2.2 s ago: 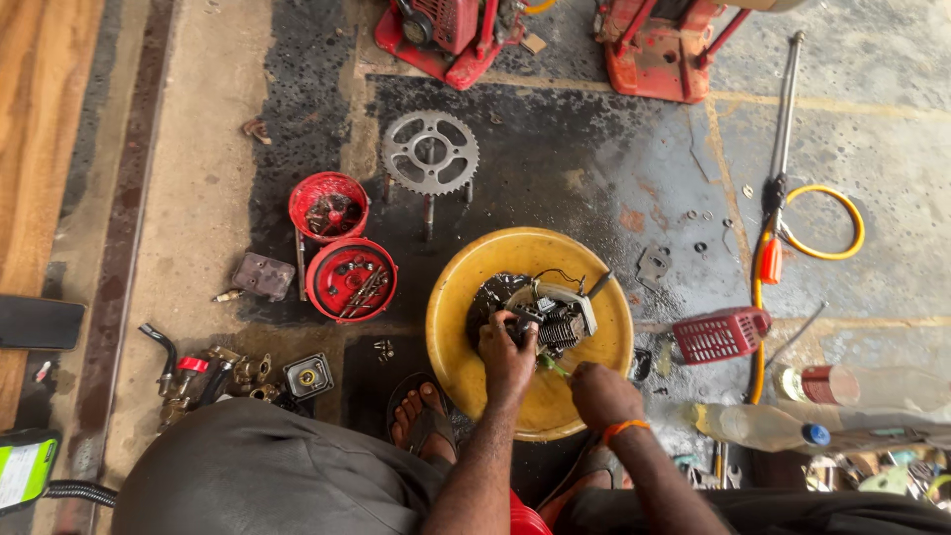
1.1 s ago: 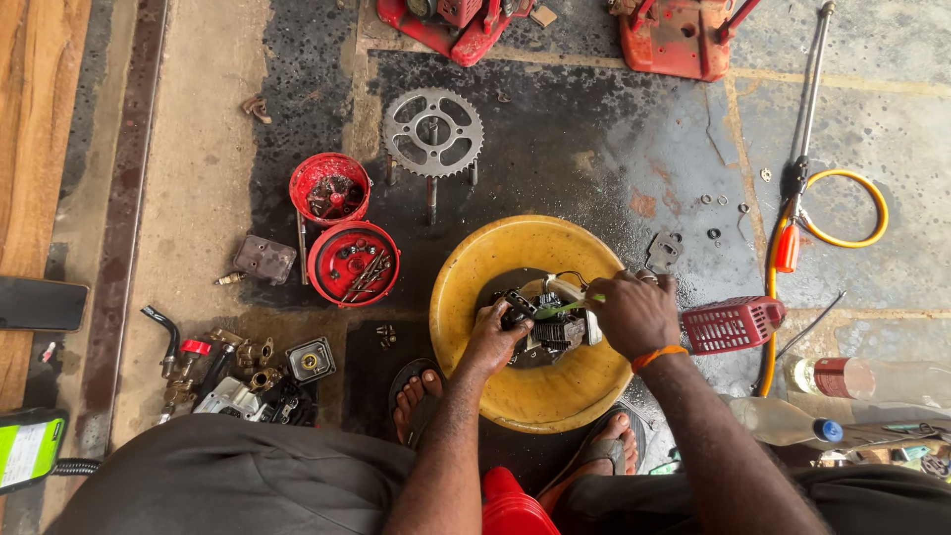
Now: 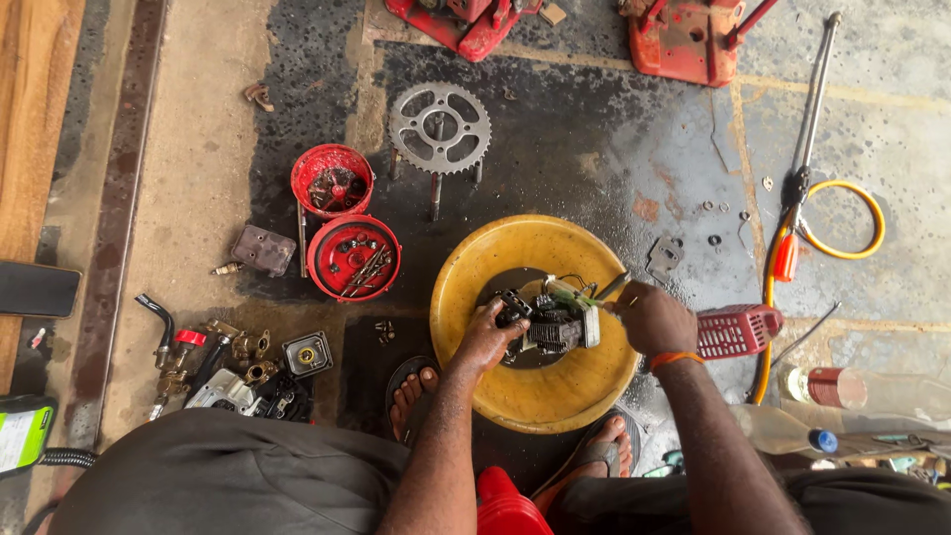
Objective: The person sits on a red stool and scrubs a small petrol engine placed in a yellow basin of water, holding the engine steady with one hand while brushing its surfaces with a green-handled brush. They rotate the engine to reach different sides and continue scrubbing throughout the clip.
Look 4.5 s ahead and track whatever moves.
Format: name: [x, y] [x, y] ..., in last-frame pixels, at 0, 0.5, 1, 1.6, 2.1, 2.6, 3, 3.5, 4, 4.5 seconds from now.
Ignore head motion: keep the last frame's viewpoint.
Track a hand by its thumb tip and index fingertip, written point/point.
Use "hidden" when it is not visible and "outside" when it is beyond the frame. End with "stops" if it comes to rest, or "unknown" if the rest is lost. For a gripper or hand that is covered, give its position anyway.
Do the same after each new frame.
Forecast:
green-handled brush: [590, 302] [572, 301] [567, 302] [580, 334] [591, 360] [573, 376] [559, 388] [511, 358] [515, 336] [516, 348]
left hand: [539, 312]/[525, 290] [542, 315]/[522, 289] [549, 310]/[525, 284] [563, 306]/[548, 292] [536, 313]/[515, 296] [519, 289]/[515, 309] [496, 298]/[509, 306] [501, 297]/[500, 309] [496, 285]/[500, 304] [496, 283]/[505, 309]
right hand: [595, 306]/[608, 307] [582, 321]/[588, 322] [578, 324]/[578, 322] [554, 339]/[563, 326] [616, 380]/[624, 400] [559, 379]/[560, 382] [573, 400]/[574, 403] [512, 383]/[517, 380] [515, 367]/[512, 375] [521, 381]/[515, 375]

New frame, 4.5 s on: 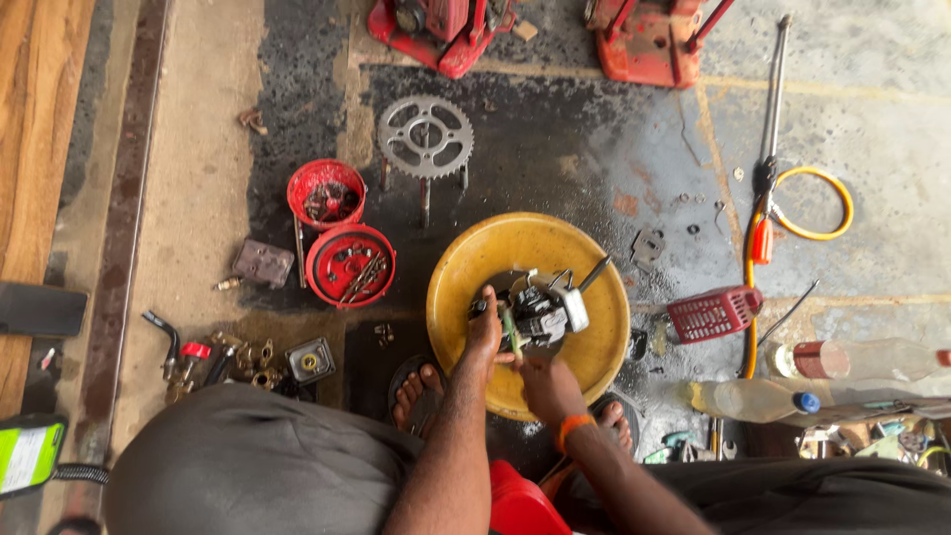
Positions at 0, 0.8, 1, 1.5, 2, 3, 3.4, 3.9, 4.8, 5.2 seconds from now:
green-handled brush: [514, 336] [555, 350] [553, 363] [553, 344] [540, 343] [551, 309] [560, 302] [580, 311] [575, 298] [576, 344]
left hand: [490, 272]/[500, 300] [477, 292]/[507, 314] [480, 293]/[510, 297] [473, 300]/[497, 301] [473, 294]/[492, 296] [470, 293]/[490, 297] [468, 292]/[488, 296] stops
right hand: [521, 366]/[515, 362] [562, 364]/[566, 363] [564, 368]/[570, 370] [571, 359]/[574, 362] [562, 356]/[567, 357] [571, 327]/[571, 334] [576, 326]/[571, 329] [587, 328]/[596, 328] [585, 309]/[595, 319] [588, 356]/[592, 352]

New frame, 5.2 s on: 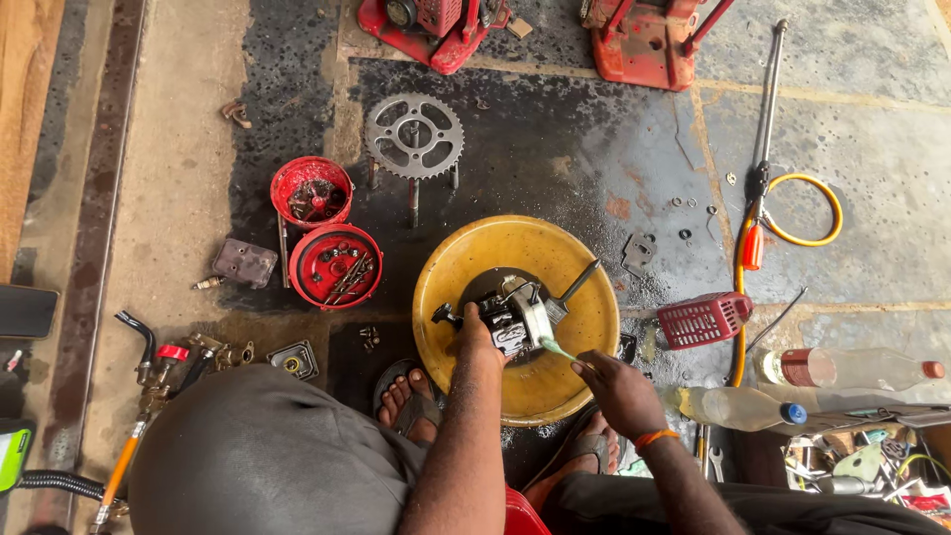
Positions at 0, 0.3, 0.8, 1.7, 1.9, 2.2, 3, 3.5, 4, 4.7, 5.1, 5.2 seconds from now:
small petrol engine with white casing: [514, 318] [508, 321] [510, 323] [523, 318] [528, 331] [532, 332] [528, 347] [522, 346] [516, 323] [523, 312] stops
green-handled brush: [563, 354] [588, 355] [541, 356] [591, 334] [589, 323] [590, 334] [582, 355] [558, 378] [539, 361] [543, 325] [543, 336] [543, 336]
left hand: [456, 292]/[482, 302] [461, 293]/[493, 303] [466, 298]/[499, 311] [483, 289]/[505, 296] [499, 287]/[517, 308] [506, 280]/[509, 301] [513, 296]/[492, 315] [506, 298]/[509, 316] [486, 268]/[464, 288] [539, 301]/[499, 262] stops
right hand: [575, 367]/[580, 362] [594, 365]/[596, 361] [554, 371]/[553, 370] [603, 347]/[604, 340] [614, 345]/[610, 330] [626, 361]/[609, 338] [599, 365]/[600, 351] [557, 382]/[558, 395] [546, 366]/[549, 373] [567, 359]/[562, 332] [554, 345]/[555, 336] [561, 340]/[559, 322]

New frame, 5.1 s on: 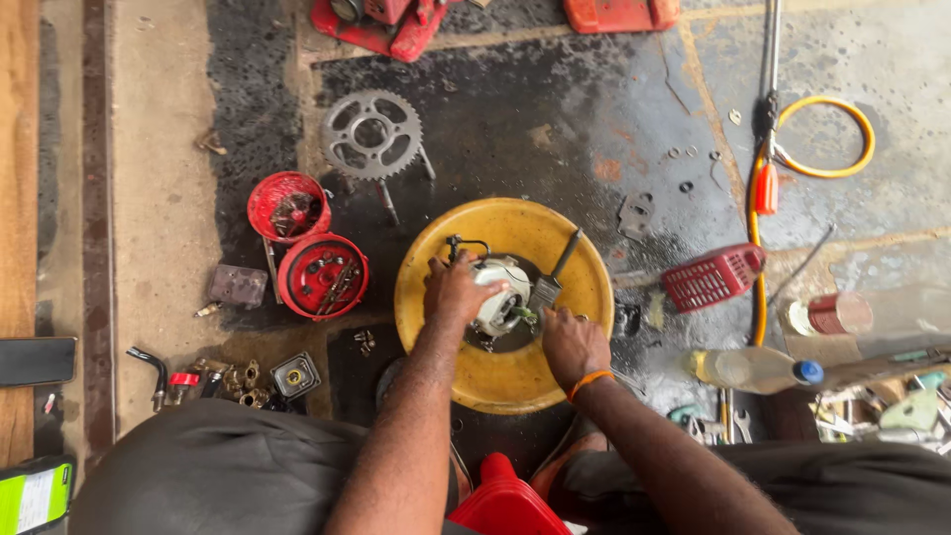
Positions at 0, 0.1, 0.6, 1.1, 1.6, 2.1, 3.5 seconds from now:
green-handled brush: [530, 318] [530, 317] [530, 313] [561, 333] [556, 321] [550, 309] [533, 300]
left hand: [511, 285]/[471, 248] [510, 284]/[470, 247] [509, 278]/[457, 239] [511, 296]/[457, 284] [497, 273]/[476, 286] [500, 272]/[461, 272] [505, 271]/[474, 272]
right hand: [542, 326]/[544, 316] [547, 320]/[545, 301] [539, 319]/[542, 313] [572, 343]/[577, 339] [548, 345]/[549, 346] [561, 318]/[569, 320] [542, 312]/[553, 313]

